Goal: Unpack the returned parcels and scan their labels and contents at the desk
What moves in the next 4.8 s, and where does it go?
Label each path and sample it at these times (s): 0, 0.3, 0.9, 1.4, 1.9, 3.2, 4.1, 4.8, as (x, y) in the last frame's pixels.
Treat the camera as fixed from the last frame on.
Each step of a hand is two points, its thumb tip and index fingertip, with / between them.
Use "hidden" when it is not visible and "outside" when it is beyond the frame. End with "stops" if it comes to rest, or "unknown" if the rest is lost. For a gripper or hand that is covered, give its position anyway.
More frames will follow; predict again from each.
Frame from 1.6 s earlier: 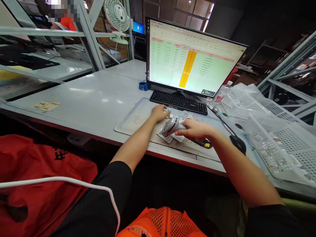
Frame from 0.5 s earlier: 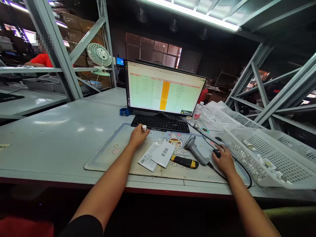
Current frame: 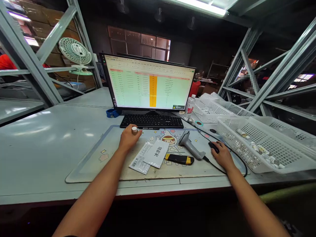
left hand: (140, 131)/(137, 128) (140, 130)/(136, 127) (139, 130)/(136, 129) (139, 130)/(136, 129) (139, 130)/(136, 129) (140, 130)/(136, 129) (139, 130)/(136, 128) (167, 133)/(166, 129)

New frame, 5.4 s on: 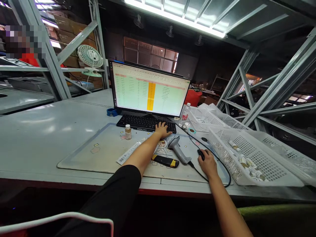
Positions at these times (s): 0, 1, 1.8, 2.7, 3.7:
small bottle with white cap: (128, 132) (128, 132) (162, 142) hidden hidden
white printed sachets: (128, 154) (128, 154) (128, 154) (131, 170) (135, 173)
left hand: (172, 132)/(167, 127) (114, 131)/(112, 137) (156, 142)/(156, 138) (125, 161)/(125, 166) (120, 187)/(132, 176)
right hand: (200, 155)/(200, 150) (199, 157)/(201, 152) (156, 138)/(158, 131) (133, 178)/(134, 172) (180, 131)/(181, 128)

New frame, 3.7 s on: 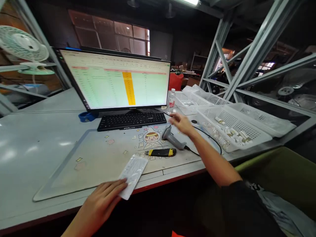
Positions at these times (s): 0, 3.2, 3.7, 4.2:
left hand: (121, 194)/(130, 180) outside unknown
right hand: (169, 121)/(169, 118) outside outside outside

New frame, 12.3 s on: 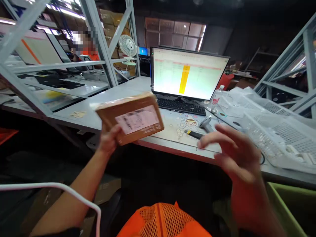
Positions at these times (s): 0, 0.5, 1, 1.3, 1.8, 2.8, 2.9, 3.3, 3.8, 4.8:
gray barcode scanner: (206, 125) (208, 125) (192, 135) (194, 127) (196, 123) (200, 114) stops
black and yellow utility knife: (196, 135) (196, 135) (196, 135) (196, 135) (196, 135) (196, 135) (196, 135) (196, 135) (196, 135) (191, 118)
taped cardboard box: (131, 118) (153, 117) (168, 116) (168, 117) (162, 120) (160, 122) (160, 122) (160, 122) (160, 122) (162, 120)
right hand: (210, 155)/(209, 127) (206, 130)/(210, 128) (197, 142)/(196, 137) (198, 135)/(199, 130) unknown

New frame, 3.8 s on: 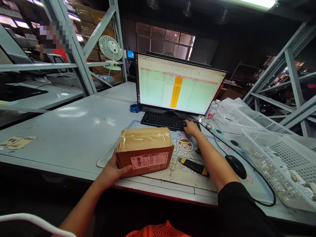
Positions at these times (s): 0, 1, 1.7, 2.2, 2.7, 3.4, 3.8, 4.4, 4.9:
black and yellow utility knife: (194, 167) (187, 151) (197, 156) (166, 138) (179, 162) (179, 139) (179, 151) (179, 154) (179, 154)
taped cardboard box: (145, 151) (148, 148) (138, 132) (147, 144) (137, 146) (136, 140) (144, 145) (145, 146) (148, 146)
left hand: (134, 162)/(127, 148) (138, 165)/(136, 152) (135, 151)/(120, 119) (145, 155)/(147, 130) (138, 157)/(135, 128) (121, 161)/(110, 126) (127, 150)/(117, 126) (148, 146)/(142, 141) (149, 142)/(144, 136)
right hand: (186, 128)/(184, 122) (179, 138)/(177, 141) (191, 146)/(190, 140) (172, 147)/(166, 128) (184, 169)/(176, 152) (184, 143)/(175, 137) (182, 153)/(179, 145) (147, 137)/(145, 129) (151, 119)/(156, 127)

